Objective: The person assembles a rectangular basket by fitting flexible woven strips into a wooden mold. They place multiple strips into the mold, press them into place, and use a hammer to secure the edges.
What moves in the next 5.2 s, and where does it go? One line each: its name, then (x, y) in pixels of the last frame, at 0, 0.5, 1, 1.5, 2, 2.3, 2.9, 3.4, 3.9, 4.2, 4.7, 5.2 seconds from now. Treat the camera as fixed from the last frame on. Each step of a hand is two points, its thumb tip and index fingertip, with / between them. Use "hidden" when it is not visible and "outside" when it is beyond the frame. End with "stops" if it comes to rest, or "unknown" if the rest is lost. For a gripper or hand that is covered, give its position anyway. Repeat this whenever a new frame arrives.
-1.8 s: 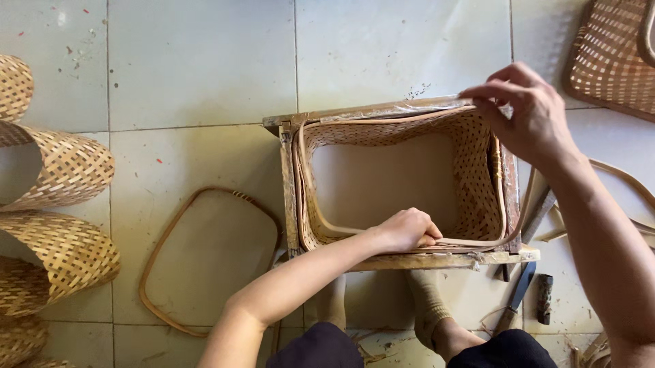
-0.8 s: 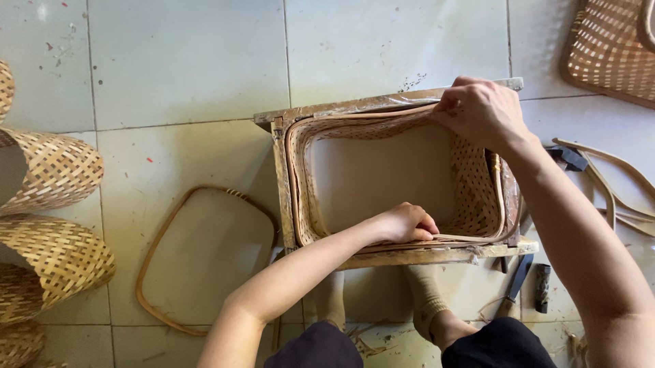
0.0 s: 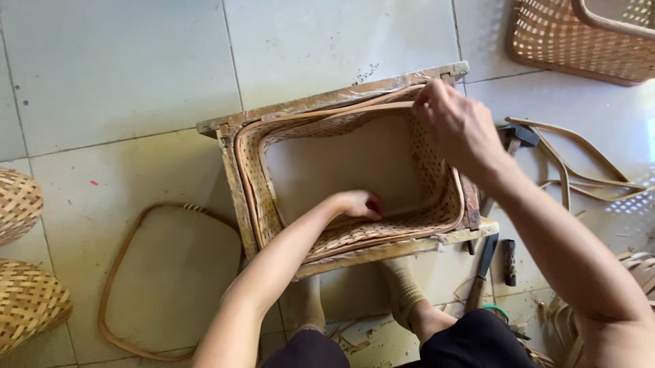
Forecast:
left hand: (377, 220)/(379, 214) (446, 161)/(429, 115) (442, 157)/(423, 112) (389, 146)/(394, 118) (312, 136)/(322, 119) (314, 143)/(325, 129) (325, 133)/(327, 137) (327, 129)/(329, 132) (329, 147)/(331, 149) (327, 145)/(329, 148) (326, 126)/(328, 121) (300, 230)/(299, 229)
right hand: (422, 102)/(427, 101) (434, 127)/(420, 104) (427, 105)/(422, 101) (427, 96)/(420, 92) (433, 103)/(422, 95) (431, 99)/(425, 96) (438, 148)/(424, 119) (425, 154)/(420, 124) (416, 157)/(410, 135) (403, 162)/(403, 136) (360, 220)/(361, 221) (353, 223)/(361, 225)

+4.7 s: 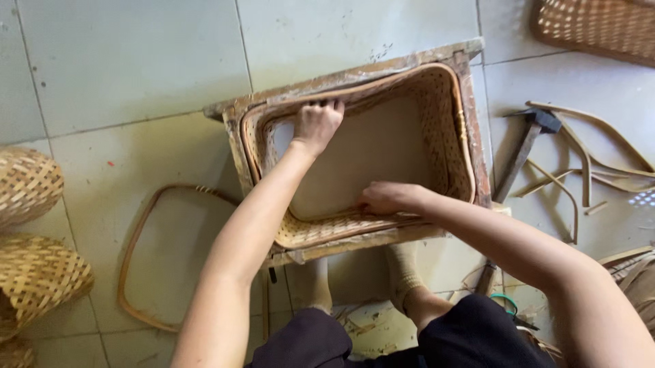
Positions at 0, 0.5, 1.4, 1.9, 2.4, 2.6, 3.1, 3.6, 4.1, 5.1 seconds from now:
dark-bladed knife with wooden handle: (486, 275) (486, 275) (486, 275) (486, 275) (486, 275) (486, 275) (486, 275) (486, 275) (548, 250) (452, 236)
left hand: (332, 105)/(334, 101) (305, 213)/(304, 212) (304, 210)/(301, 207) (301, 213)/(299, 207) (329, 220)/(352, 213) (334, 225)/(357, 219) (358, 230)/(360, 219) (360, 234)/(360, 216) (346, 230)/(346, 215) (347, 230)/(346, 224)
right hand: (365, 203)/(366, 204) (359, 206)/(366, 208) (355, 194)/(361, 192) (355, 191)/(356, 187) (371, 211)/(355, 215) (368, 219)/(357, 219) (382, 234)/(369, 220) (521, 206)/(522, 199) (519, 223)/(525, 213) (388, 235)/(368, 212)

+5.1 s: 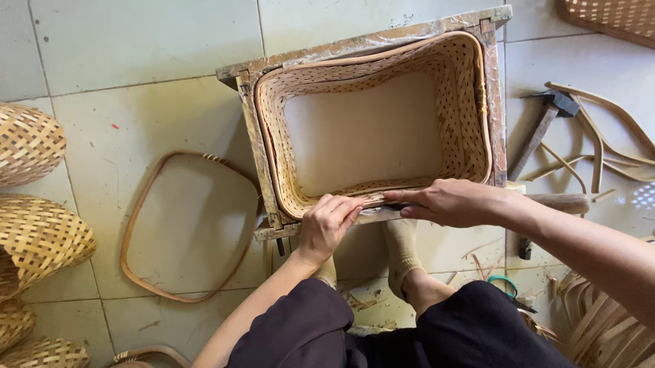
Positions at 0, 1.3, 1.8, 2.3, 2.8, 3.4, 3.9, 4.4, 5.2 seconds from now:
dark-bladed knife with wooden handle: (481, 206) outside outside outside (539, 198) (455, 233) (456, 243) stops
left hand: (360, 209)/(359, 203) (368, 64)/(369, 45) (365, 59)/(365, 44) (374, 83)/(380, 50) (383, 227)/(393, 195) (294, 232)/(279, 219) (251, 252)/(246, 236) unknown
right hand: (402, 215)/(381, 192) (473, 19)/(487, 21) (456, 29)/(480, 24) (535, 9)/(529, 21) (544, 154)/(542, 156) (465, 207)/(462, 208) (560, 212)/(559, 207) (621, 294)/(626, 296) (643, 294)/outside

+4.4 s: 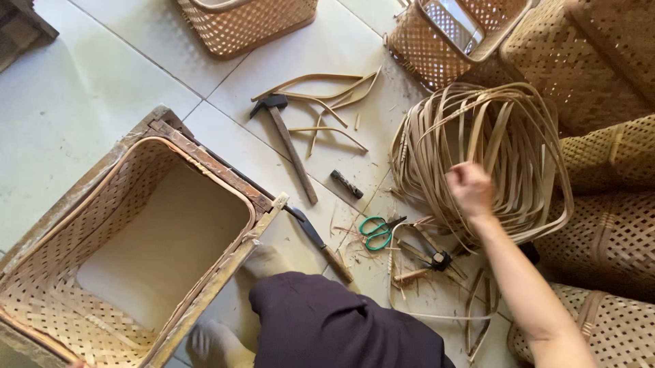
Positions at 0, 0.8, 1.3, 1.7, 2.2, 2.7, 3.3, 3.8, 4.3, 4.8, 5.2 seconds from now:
thin bamboo strip hoop: hidden (506, 145) (201, 205) (181, 229) (170, 226) (169, 226) (151, 233) stops
right hand: (449, 170)/(452, 168) (428, 171)/(426, 156) (247, 282)/(207, 296) (225, 311)/(198, 322) (212, 306)/(198, 314) (215, 308)/(200, 315) (192, 133)/(207, 136) (205, 132)/(200, 135) (208, 142)/(213, 137) (299, 224)/(259, 213) (294, 224)/(265, 216)

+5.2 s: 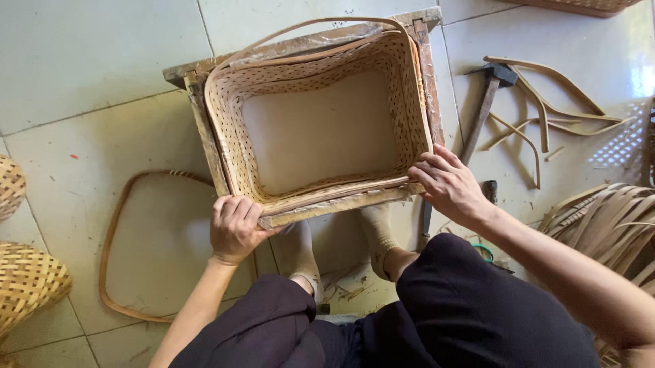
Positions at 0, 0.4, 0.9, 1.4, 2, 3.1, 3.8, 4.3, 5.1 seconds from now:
thin bamboo strip hoop: (317, 114) (320, 118) (322, 128) (321, 132) (322, 136) (318, 130) (315, 136) (311, 130) (325, 142)
left hand: (286, 225)/(258, 212) (287, 233)/(260, 217) (288, 239)/(262, 223) (298, 203)/(278, 168) (294, 84)/(302, 68) (310, 90)/(306, 89) (316, 98)/(324, 83) (336, 86)/(332, 82) (324, 99)/(328, 82)
right hand: (424, 194)/(410, 169) (423, 193)/(409, 172) (296, 55)/(285, 33) (296, 80)/(295, 76) (381, 82)/(377, 57) (420, 105)/(421, 94) (417, 107)/(419, 93) (417, 100)/(419, 93) (414, 120)/(419, 115)

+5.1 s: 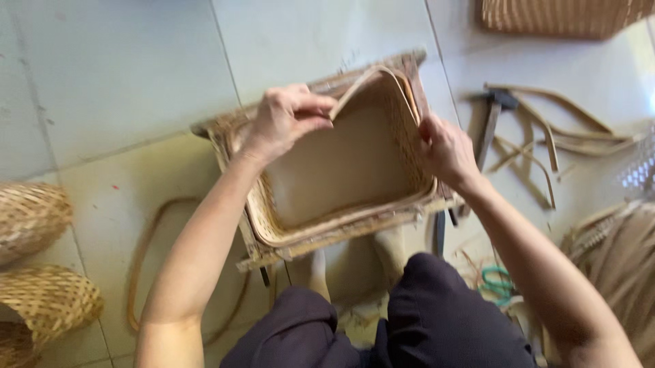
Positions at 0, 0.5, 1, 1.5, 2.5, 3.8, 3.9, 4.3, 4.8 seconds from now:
thin bamboo strip hoop: (336, 162) (324, 140) (305, 170) outside hidden hidden hidden hidden hidden
thin bamboo strip hoop: hidden hidden hidden hidden hidden (429, 137) (403, 137) (366, 148) (339, 117)
left hand: (329, 124)/(332, 109) (315, 99)/(310, 92) (377, 103)/(373, 80) (414, 202)/(433, 181) (398, 215)/(413, 199) (321, 200)/(318, 178) (308, 207)/(304, 185) (271, 220)/(274, 203) (252, 221)/(249, 200)
right hand: (421, 136)/(425, 131) (470, 125)/(475, 124) (476, 205)/(472, 204) outside (575, 269)/(589, 269) (398, 232)/(364, 216) (387, 232)/(353, 219) (361, 232)/(332, 223) (388, 217)/(375, 202)

